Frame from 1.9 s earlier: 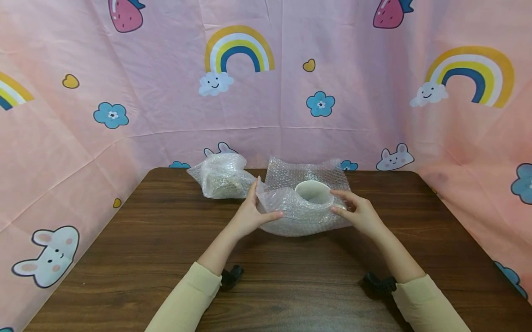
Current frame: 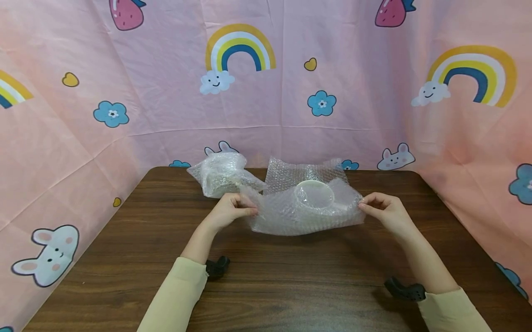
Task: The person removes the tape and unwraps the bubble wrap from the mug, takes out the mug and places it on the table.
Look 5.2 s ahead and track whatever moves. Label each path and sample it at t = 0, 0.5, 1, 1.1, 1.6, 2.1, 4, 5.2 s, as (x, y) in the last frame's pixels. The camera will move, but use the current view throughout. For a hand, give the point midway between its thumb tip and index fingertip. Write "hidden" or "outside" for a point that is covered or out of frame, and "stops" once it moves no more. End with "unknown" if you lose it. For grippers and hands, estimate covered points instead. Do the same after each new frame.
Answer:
clear bubble wrap sheet: (303, 199) (305, 200) (308, 203) (308, 204) (310, 211) (310, 213) (309, 214) (310, 225)
left hand: (248, 210) (247, 215) (246, 223) (246, 223) (248, 218) (252, 218) (259, 226) (261, 233)
right hand: (349, 204) (359, 222) (362, 231) (362, 229) (357, 221) (347, 236) (343, 228) (343, 232)

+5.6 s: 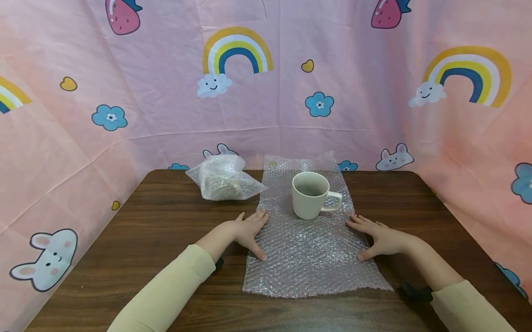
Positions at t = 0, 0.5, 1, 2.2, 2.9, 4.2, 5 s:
right hand: (344, 238) (342, 236) (341, 210) (328, 193) (325, 197) stops

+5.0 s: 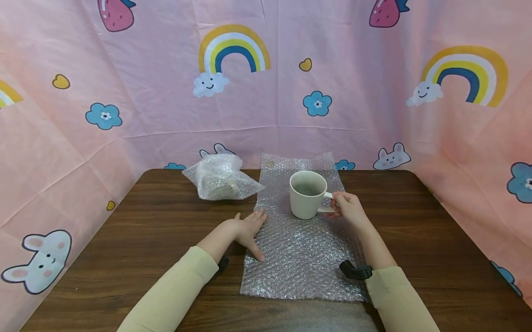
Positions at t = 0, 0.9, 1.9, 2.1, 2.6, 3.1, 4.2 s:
white ceramic mug: (308, 195) (315, 185) (350, 171) (356, 171) (369, 173) (375, 178) (378, 184)
right hand: (325, 200) (333, 191) (365, 181) (371, 181) (380, 185) (384, 191) (385, 197)

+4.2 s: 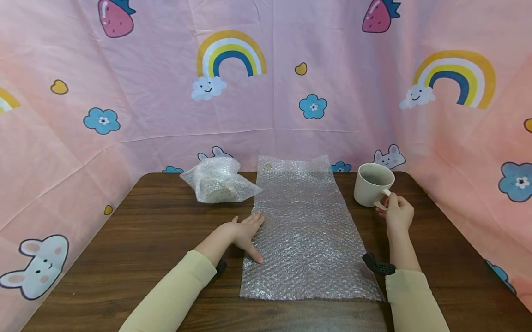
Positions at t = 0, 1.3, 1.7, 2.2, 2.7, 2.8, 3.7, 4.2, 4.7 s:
right hand: (380, 198) (381, 195) (385, 194) (385, 188) (370, 183) (365, 181) (294, 174) (262, 183) (238, 189)

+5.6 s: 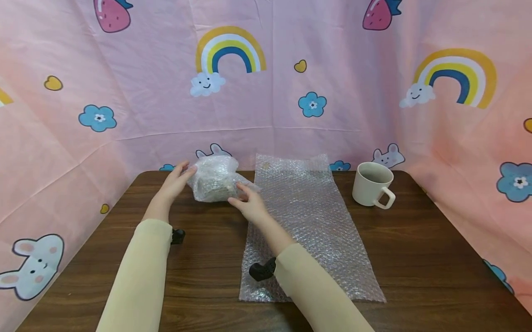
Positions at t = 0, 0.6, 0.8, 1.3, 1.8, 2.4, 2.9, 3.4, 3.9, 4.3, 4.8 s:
bubble-wrapped bundle: (216, 179) (216, 179) (216, 179) (215, 180) (217, 181) (221, 170) (230, 165) (242, 166) (255, 169) (265, 173) (279, 182)
left hand: (184, 163) (191, 170) (190, 170) (191, 171) (192, 171) (195, 160) (204, 156) (216, 158) (228, 163) (238, 168) (252, 177)
right hand: (224, 190) (219, 196) (220, 196) (222, 197) (223, 195) (228, 183) (240, 176) (253, 176) (267, 179) (278, 184) (292, 193)

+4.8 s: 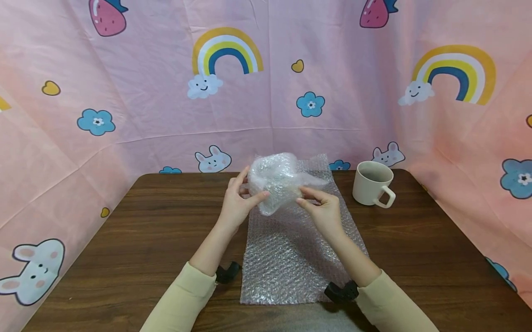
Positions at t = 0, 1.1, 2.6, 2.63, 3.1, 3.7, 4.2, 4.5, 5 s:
bubble-wrapped bundle: (277, 183) (296, 198) (301, 201) stops
left hand: (250, 178) (272, 195) (280, 197) stops
right hand: (290, 194) (309, 209) (316, 211) (316, 211) (316, 212) (316, 212) (320, 209) (320, 206) (315, 190)

